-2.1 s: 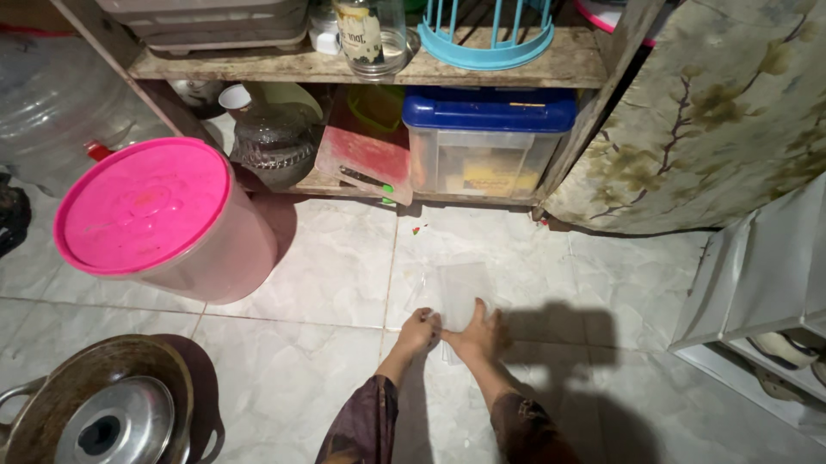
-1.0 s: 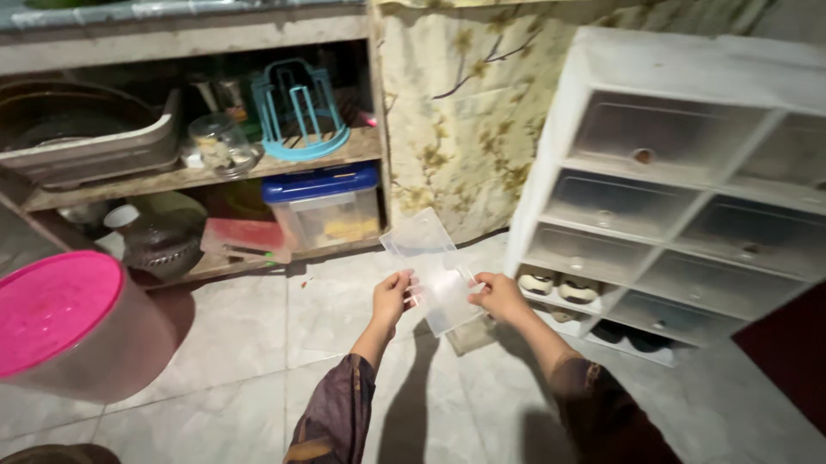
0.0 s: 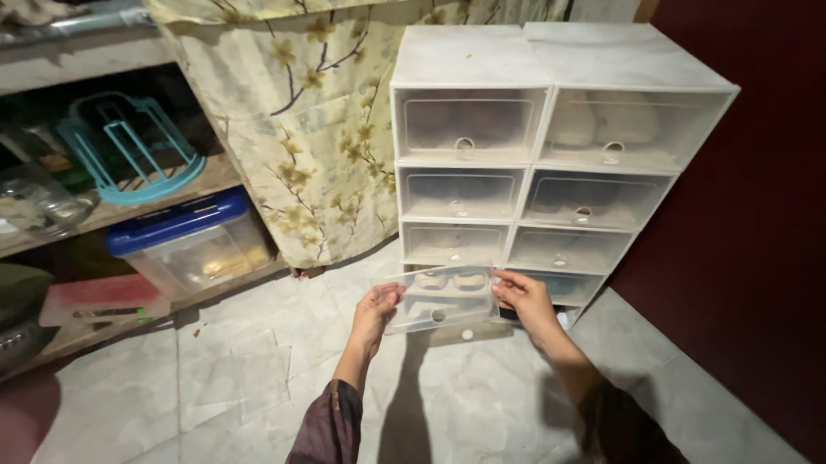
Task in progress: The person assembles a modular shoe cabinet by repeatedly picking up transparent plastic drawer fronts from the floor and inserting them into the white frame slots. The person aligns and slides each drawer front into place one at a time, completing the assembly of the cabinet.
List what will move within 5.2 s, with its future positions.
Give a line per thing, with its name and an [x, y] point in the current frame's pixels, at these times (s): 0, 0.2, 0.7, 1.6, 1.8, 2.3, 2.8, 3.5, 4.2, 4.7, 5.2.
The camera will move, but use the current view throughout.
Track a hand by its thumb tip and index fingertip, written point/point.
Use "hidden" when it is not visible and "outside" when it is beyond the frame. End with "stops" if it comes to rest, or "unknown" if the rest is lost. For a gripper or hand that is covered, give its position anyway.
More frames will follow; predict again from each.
transparent plastic drawer front: [439, 298] [444, 299] [449, 307] [450, 288] [449, 287] [447, 283] stops
left hand: [395, 295]/[398, 287] [401, 299]/[404, 295] [402, 300]/[399, 300] [407, 285]/[405, 283] [404, 284]/[403, 284] [398, 281]/[398, 273] [401, 271]/[400, 262] [400, 274]/[400, 267] [413, 299]/[398, 285] [406, 294]/[401, 285] [406, 293]/[401, 286]
right hand: [497, 289]/[493, 275] [495, 290]/[491, 282] [487, 291]/[486, 292] [483, 290]/[495, 283] [413, 307]/[427, 280] [402, 288]/[417, 268] [403, 284]/[414, 271] [402, 284]/[413, 272] [486, 304]/[489, 299] [485, 302]/[489, 300] [482, 295]/[489, 289]

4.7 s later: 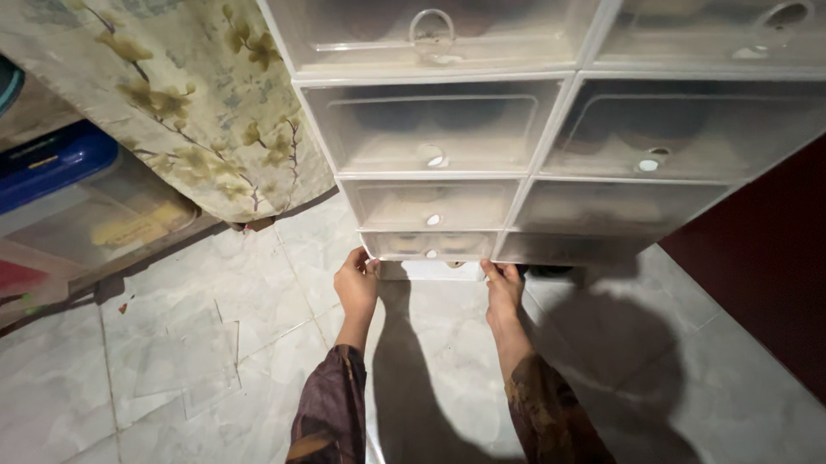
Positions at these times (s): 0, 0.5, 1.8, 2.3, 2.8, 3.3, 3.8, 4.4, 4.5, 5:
left hand: [375, 262]/[367, 250] [375, 261]/[368, 250] [383, 258]/[370, 249] [408, 256]/[366, 251] [427, 260]/[411, 260] [425, 256]/[419, 254] [389, 286]/[379, 278] outside/[21, 420] [35, 445]/[41, 436] [165, 412]/[146, 411]
right hand: [483, 262]/[489, 258] [480, 256]/[489, 246] [415, 261]/[419, 249] [432, 258]/[438, 249] [470, 259]/[472, 252] [466, 254]/[471, 248] [443, 271]/[437, 270] [245, 373]/[248, 367] [224, 388]/[230, 382] [204, 429]/[201, 392]

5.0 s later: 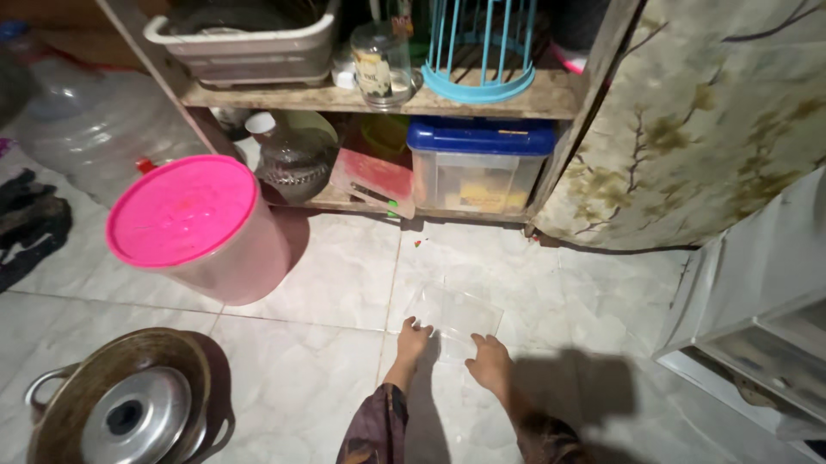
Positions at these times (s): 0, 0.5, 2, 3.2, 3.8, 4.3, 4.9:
transparent plastic drawer front: [456, 314] [452, 313] outside outside outside outside outside
left hand: [432, 325]/[412, 313] [425, 319]/[404, 302] [744, 443]/[727, 412] [766, 437]/[755, 414] [785, 424]/[777, 426] [798, 410]/[786, 401] [802, 406]/[788, 400]
right hand: [468, 360]/[474, 331] [483, 360]/[477, 347] outside outside [801, 453]/outside [807, 430]/outside [806, 427]/outside

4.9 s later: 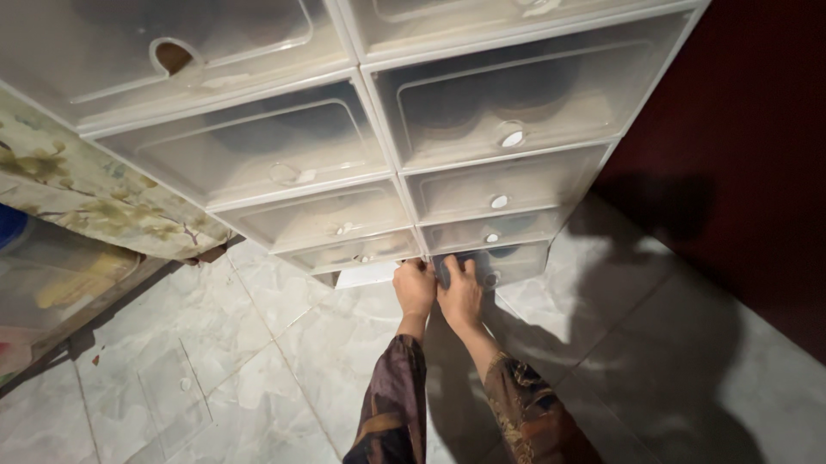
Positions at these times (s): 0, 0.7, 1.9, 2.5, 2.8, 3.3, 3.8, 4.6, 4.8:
left hand: [430, 263]/[425, 265] [428, 262]/[424, 264] [430, 262]/[425, 264] [435, 288]/[424, 258] [437, 280]/[429, 269] [438, 278]/[429, 277] stops
right hand: [437, 279]/[446, 263] [434, 272]/[443, 258] [434, 275]/[443, 266] [535, 269]/[548, 254] [532, 262]/[540, 240] [537, 260]/[541, 243] [538, 260]/[547, 251] [452, 272]/[471, 285] [450, 278]/[471, 283]

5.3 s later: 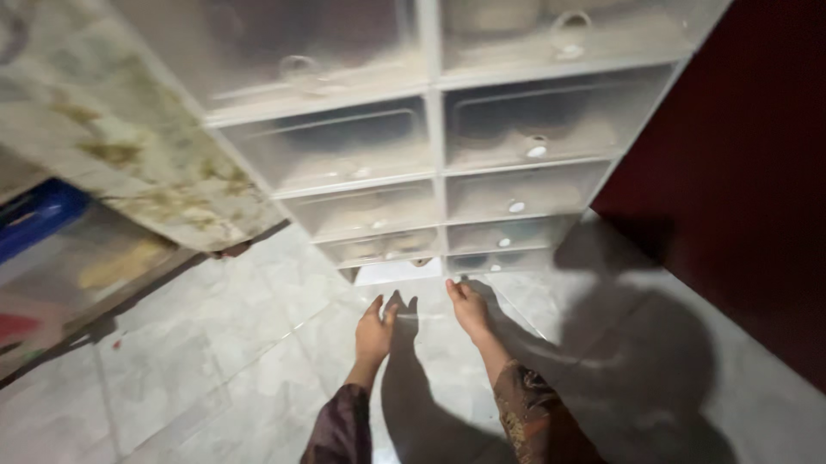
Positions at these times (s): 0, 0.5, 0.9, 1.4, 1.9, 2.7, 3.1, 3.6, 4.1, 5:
transparent plastic drawer front: [198, 379] [198, 379] [198, 379] [198, 379] [175, 373] [338, 316] [402, 305] [407, 299] [405, 297] [413, 289]
left hand: [395, 305]/[380, 295] [129, 357]/[142, 351] [72, 440]/[75, 442] [160, 428]/[153, 429] [145, 416]/[147, 417] [265, 347]/[248, 318] [349, 326]/[332, 297] [360, 317]/[349, 295] [357, 311]/[349, 292] [347, 306]/[352, 295]
right hand: [447, 280]/[450, 289] [334, 304]/[347, 305] [210, 418]/[241, 392] outside/[168, 448] [173, 418]/[157, 412] [363, 292]/[367, 277] [435, 284]/[441, 269] [444, 279]/[449, 273] [442, 274]/[446, 270] [355, 298]/[378, 308]

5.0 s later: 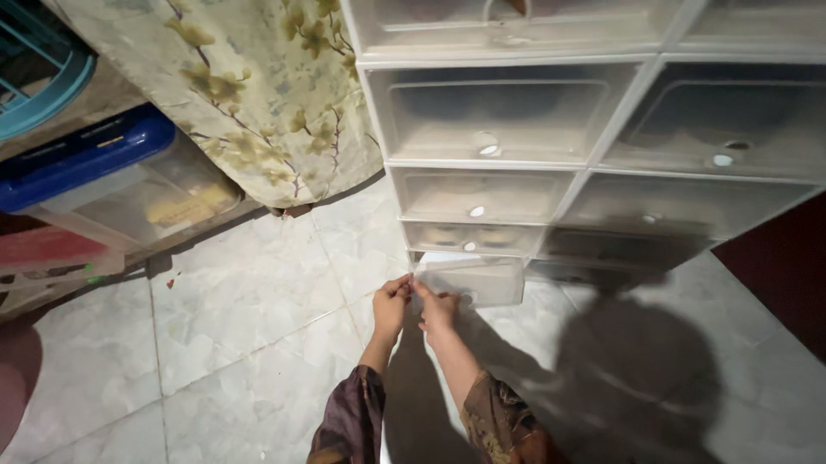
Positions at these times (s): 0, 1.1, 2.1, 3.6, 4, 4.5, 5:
transparent plastic drawer front: [470, 281] [467, 282] [467, 277] [464, 260] stops
left hand: [403, 286]/[409, 276] [407, 255]/[405, 246] [409, 253]/[406, 248] [415, 270]/[408, 260] [417, 269]/[408, 258] [417, 271]/[406, 256] [415, 263]/[404, 250]
right hand: [415, 280]/[435, 295] [456, 283]/[436, 292] [452, 275]/[447, 278] [505, 270]/[527, 280] [509, 271]/[527, 278] [508, 277]/[525, 275] [519, 286]/[531, 288]

